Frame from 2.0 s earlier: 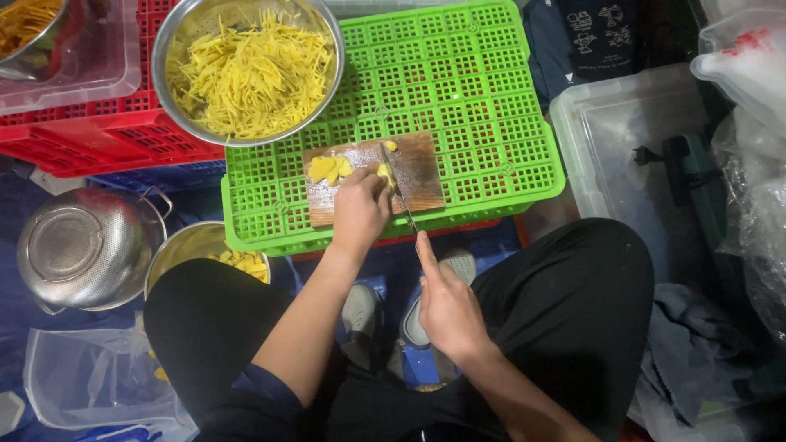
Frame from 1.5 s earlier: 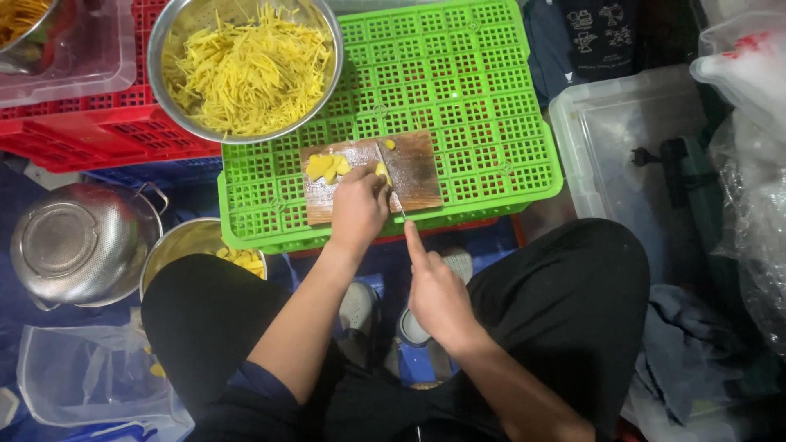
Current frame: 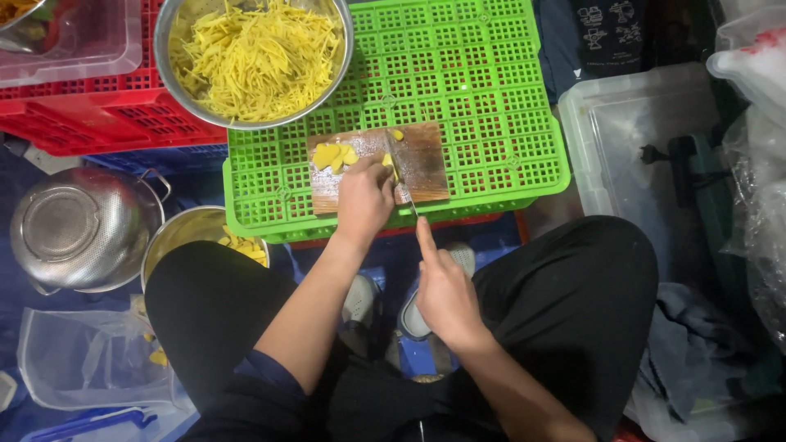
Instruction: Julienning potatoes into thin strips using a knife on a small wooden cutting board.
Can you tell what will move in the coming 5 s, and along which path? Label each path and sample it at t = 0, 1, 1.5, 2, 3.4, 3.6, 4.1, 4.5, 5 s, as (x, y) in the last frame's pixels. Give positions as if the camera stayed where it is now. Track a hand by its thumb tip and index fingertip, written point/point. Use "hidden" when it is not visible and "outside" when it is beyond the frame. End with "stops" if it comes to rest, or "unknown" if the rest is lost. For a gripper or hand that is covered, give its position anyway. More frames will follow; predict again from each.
left hand: (390, 177)/(392, 171) (391, 174)/(392, 168) (391, 177)/(390, 168) (394, 176)/(390, 160) (393, 176)/(391, 167) (394, 175)/(391, 165) (392, 175)/(387, 152) (390, 174)/(391, 165) (389, 173)/(387, 165)

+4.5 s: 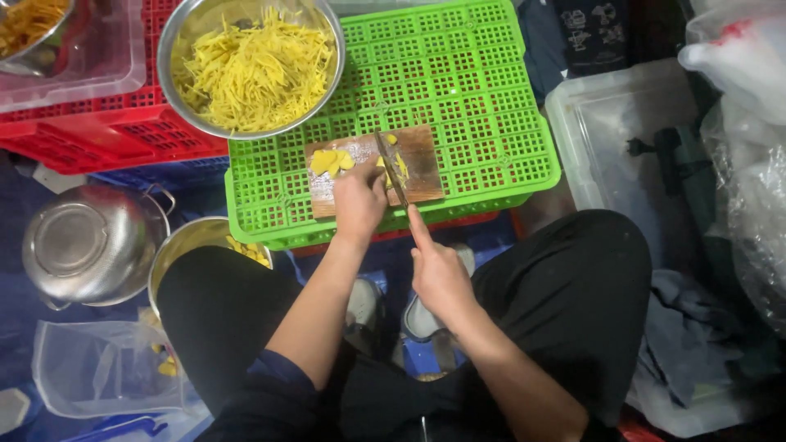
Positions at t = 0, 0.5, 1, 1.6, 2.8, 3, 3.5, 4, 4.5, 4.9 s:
left hand: (385, 177)/(385, 168) (384, 176)/(381, 168) (384, 176)/(382, 168) (382, 176)/(382, 167) (383, 176)/(383, 168) (383, 176)/(382, 169) (382, 219)/(368, 150) (389, 215)/(366, 149) (385, 179)/(379, 175) (381, 172)/(379, 166)

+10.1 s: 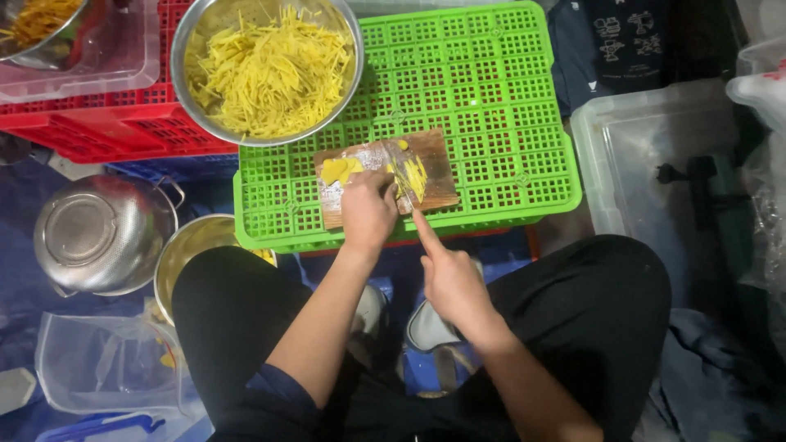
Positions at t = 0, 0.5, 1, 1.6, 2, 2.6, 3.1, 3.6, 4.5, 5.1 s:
kitchen knife with red handle: (405, 196) (423, 201) (416, 203) (414, 204) (412, 205) (406, 199) (422, 200) (413, 204) (410, 204) (408, 198)
right hand: (426, 264)/(415, 212) (442, 269)/(437, 220) (437, 272)/(428, 223) (437, 275)/(427, 224) (437, 275)/(426, 224) (425, 264)/(414, 213) (441, 269)/(435, 218) (437, 273)/(427, 222) (435, 274)/(423, 223) (428, 266)/(421, 215)

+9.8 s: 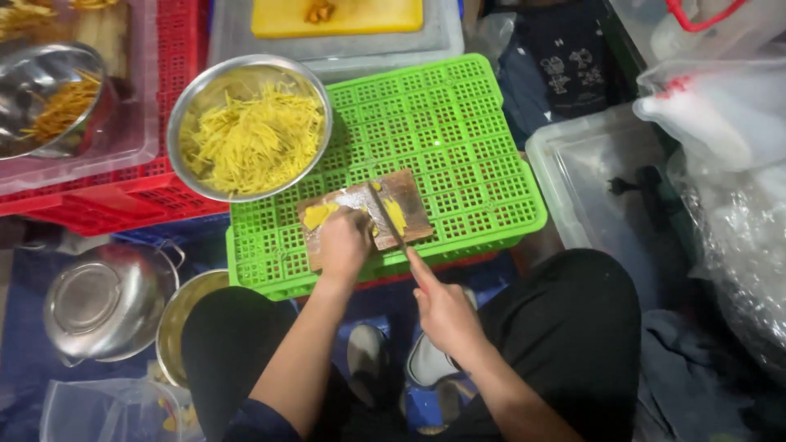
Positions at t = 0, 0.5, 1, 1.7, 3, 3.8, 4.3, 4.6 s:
left hand: (368, 225)/(367, 226) (368, 227)/(363, 208) (386, 236)/(389, 228) (391, 237)/(398, 219) (367, 231)/(371, 219) (372, 210)/(361, 210) (350, 220)/(350, 213) (337, 229)/(341, 224)

